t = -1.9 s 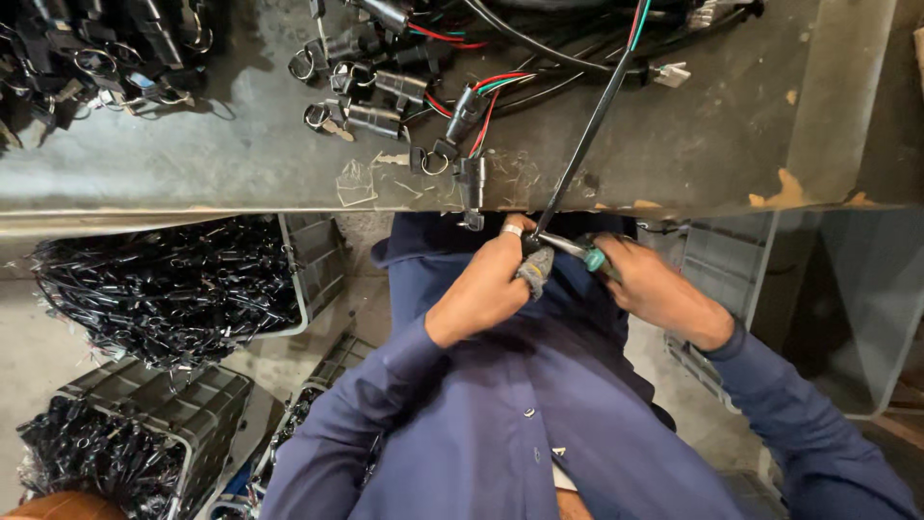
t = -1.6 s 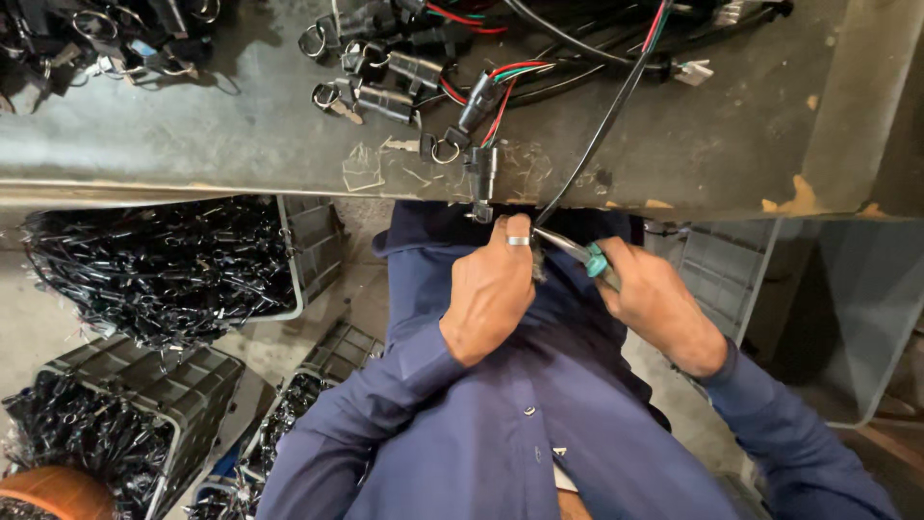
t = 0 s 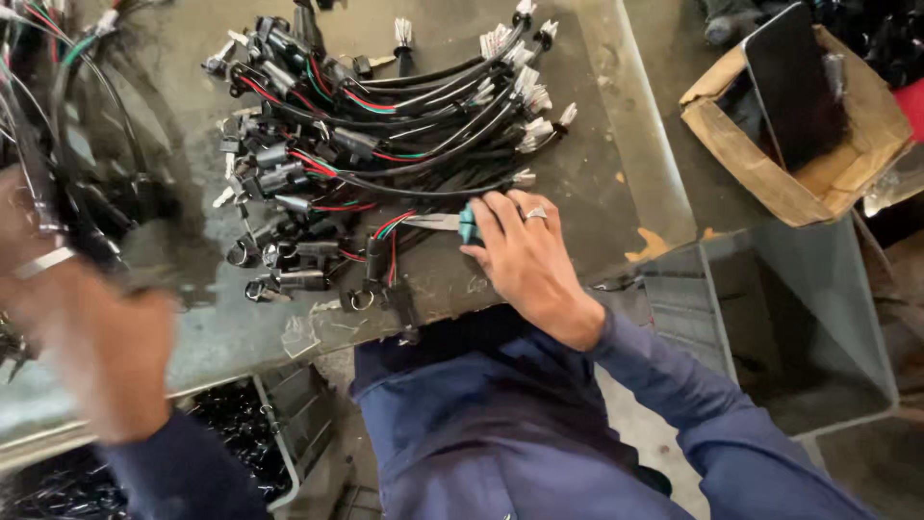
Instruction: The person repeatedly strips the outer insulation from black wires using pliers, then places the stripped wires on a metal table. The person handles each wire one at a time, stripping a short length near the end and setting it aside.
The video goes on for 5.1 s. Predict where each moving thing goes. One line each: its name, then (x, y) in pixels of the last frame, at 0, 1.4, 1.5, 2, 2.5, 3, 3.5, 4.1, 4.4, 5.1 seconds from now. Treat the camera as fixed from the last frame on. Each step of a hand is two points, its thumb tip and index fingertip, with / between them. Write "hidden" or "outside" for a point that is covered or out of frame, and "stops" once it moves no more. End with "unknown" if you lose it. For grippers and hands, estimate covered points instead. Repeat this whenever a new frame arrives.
key switch with black sleeved cable: hidden (515, 337) (519, 344) (502, 289) (520, 294) (543, 336) (437, 277) (510, 289) (478, 283) (438, 236)
left hand: (158, 251)/(60, 215) (500, 400)/(497, 360) (501, 404)/(502, 378) (476, 380)/(482, 364) (466, 382)/(460, 334) (471, 401)/(470, 357) (437, 346)/(420, 320) (481, 366)/(475, 336) (479, 358)/(466, 327) (423, 330)/(420, 316)
right hand: (469, 251)/(475, 196) (598, 324)/(545, 335) (581, 321)/(539, 338) (545, 241)/(531, 280) (482, 352)/(472, 340) (488, 376)/(493, 361) (458, 363)/(440, 331) (491, 387)/(472, 362) (481, 377)/(472, 358) (460, 297)/(482, 262)

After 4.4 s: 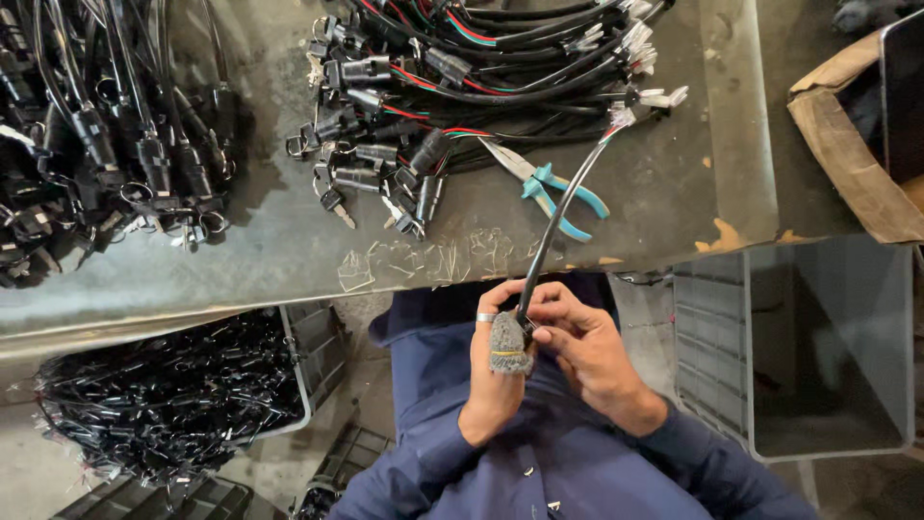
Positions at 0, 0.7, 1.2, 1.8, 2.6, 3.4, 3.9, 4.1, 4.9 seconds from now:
teal-handled needle-nose pliers: (537, 182) (535, 189) (578, 323) (589, 307) (584, 309) (561, 331) (566, 313) (569, 329) (549, 194)
key switch with black sleeved cable: (547, 241) (517, 184) (554, 197) (617, 274) (566, 224) (570, 225) (563, 219) (564, 222) hidden
left hand: (534, 318)/(525, 285) (485, 279)/(482, 265) (510, 269)/(513, 246) (536, 328)/(541, 283) (534, 327)/(527, 306) (519, 343)/(515, 299) (509, 359)/(497, 271) (509, 359)/(494, 283) (377, 106)/(407, 67)
right hand: (536, 336)/(528, 316) (536, 249)/(569, 215) (565, 363)/(560, 323) (596, 322)/(577, 293) (598, 331)/(581, 299) (565, 344)/(558, 317) (576, 337)/(556, 305) (566, 345)/(558, 316) (589, 235)/(573, 201)

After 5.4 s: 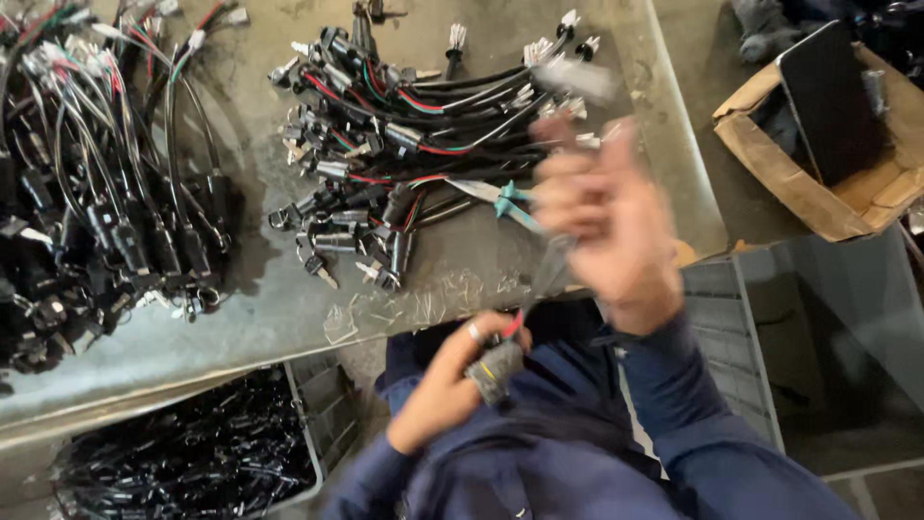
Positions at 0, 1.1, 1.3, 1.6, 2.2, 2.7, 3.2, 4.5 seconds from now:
key switch with black sleeved cable: (549, 267) (554, 264) (557, 265) (568, 311) (578, 302) (441, 256) (427, 240) (481, 267)
left hand: (512, 365)/(519, 342) (509, 356)/(516, 339) (494, 353)/(501, 334) (495, 368)/(492, 329) (510, 378)/(506, 336) (429, 324)/(455, 328) (412, 320)/(439, 324) (459, 335)/(468, 317)
right hand: (633, 98)/(532, 102) (514, 321)/(502, 318) (514, 330)/(504, 315) (511, 354)/(509, 338) (494, 364)/(503, 357) outside outside (488, 382)/(470, 330)

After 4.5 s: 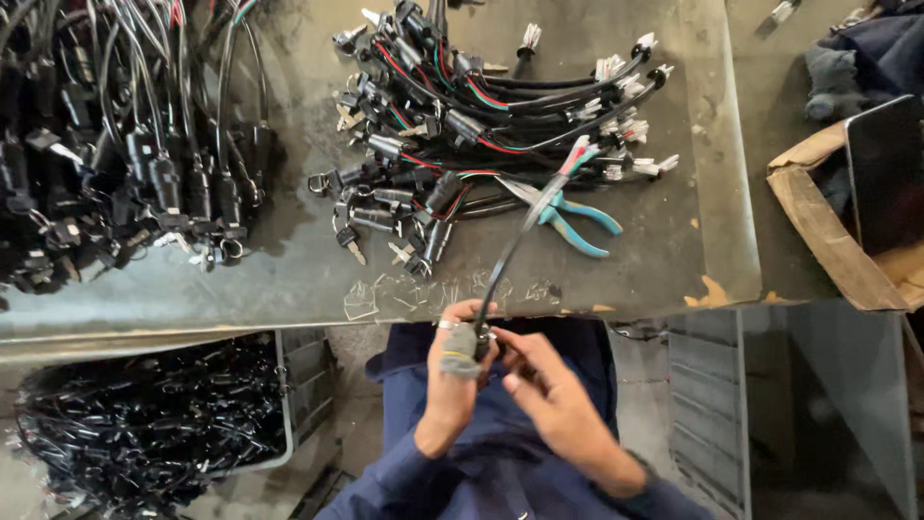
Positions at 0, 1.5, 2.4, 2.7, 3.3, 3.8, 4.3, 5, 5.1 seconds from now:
teal-handled needle-nose pliers: (550, 208) (578, 220) (556, 332) (569, 349) (560, 354) (560, 354) (559, 360) (550, 348) (547, 347)
key switch with black sleeved cable: (507, 260) (517, 238) (548, 249) (542, 247) (536, 246) (538, 247) (543, 246) (536, 261) (533, 257)
left hand: (471, 323)/(482, 308) (480, 304)/(480, 295) (499, 336)/(510, 312) (520, 349)/(516, 320) (519, 348)/(515, 332) (512, 351)/(505, 328) (507, 356)/(501, 317) (511, 371)/(519, 326) (506, 364)/(503, 310)
right hand: (498, 374)/(488, 320) (577, 244)/(602, 220) (579, 359)/(555, 312) (592, 378)/(571, 329) (583, 374)/(560, 336) (576, 369)/(559, 345) (565, 383)/(560, 355) (550, 364)/(539, 336) (552, 362)/(546, 334)

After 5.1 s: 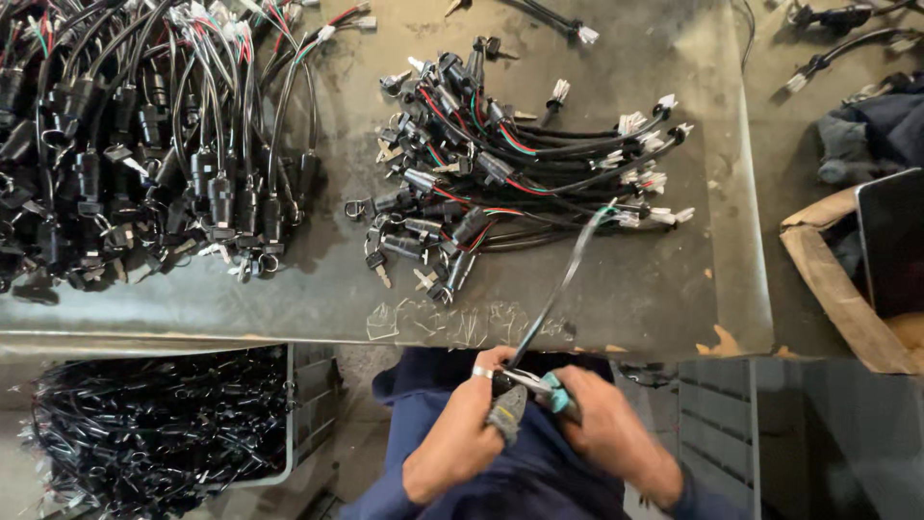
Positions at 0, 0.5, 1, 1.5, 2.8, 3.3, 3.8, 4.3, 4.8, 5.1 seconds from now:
teal-handled needle-nose pliers: (554, 393) (562, 388) (574, 275) (589, 240) stops
key switch with black sleeved cable: hidden hidden hidden (558, 120) (611, 326) (616, 365) (589, 313) (547, 292) (606, 302) (530, 255)
left hand: (515, 403)/(517, 350) (500, 401)/(499, 350) (387, 223)/(414, 164) (535, 139)/(560, 108) (552, 389)/(558, 380) (537, 394)/(535, 363) (528, 383)/(516, 347) (519, 360)/(518, 341) (541, 360)/(533, 333) (507, 342)/(506, 328)
right hand: (558, 408)/(554, 379) (562, 412)/(558, 383) (583, 317)/(586, 277) (607, 306)/(604, 277) (597, 340)/(573, 339) (548, 383)/(551, 370) (546, 373)/(551, 345) (517, 395)/(510, 363) (527, 378)/(529, 356) (591, 266)/(620, 234)

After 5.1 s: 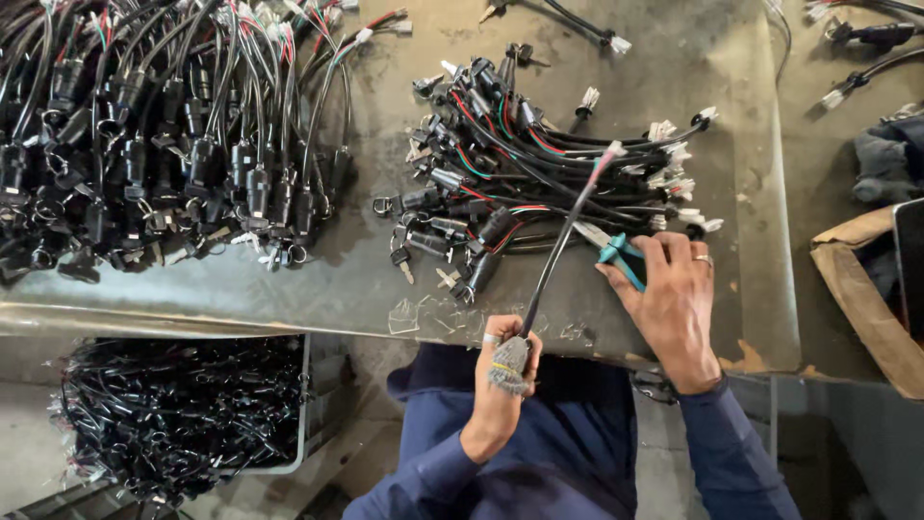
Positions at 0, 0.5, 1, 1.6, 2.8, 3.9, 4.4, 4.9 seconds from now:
teal-handled needle-nose pliers: (614, 250) (576, 399) (588, 389) (571, 394) (545, 412) (566, 421) (559, 284) (575, 245)
key switch with black sleeved cable: (552, 260) (605, 336) (579, 305) (553, 312) (552, 320) (581, 324) hidden hidden
left hand: (526, 343)/(526, 330) (530, 353)/(553, 351) (532, 390)/(526, 349) (534, 394)/(527, 371) (504, 401)/(507, 362) (513, 420)/(505, 361) (465, 225)/(466, 204) (533, 222)/(534, 187)
right hand: (611, 273)/(642, 243) (588, 443)/(578, 391) (610, 417)/(588, 370) (580, 413)/(568, 381) (536, 431)/(542, 403) (554, 426)/(557, 408) (572, 312)/(577, 272) (598, 285)/(595, 254)

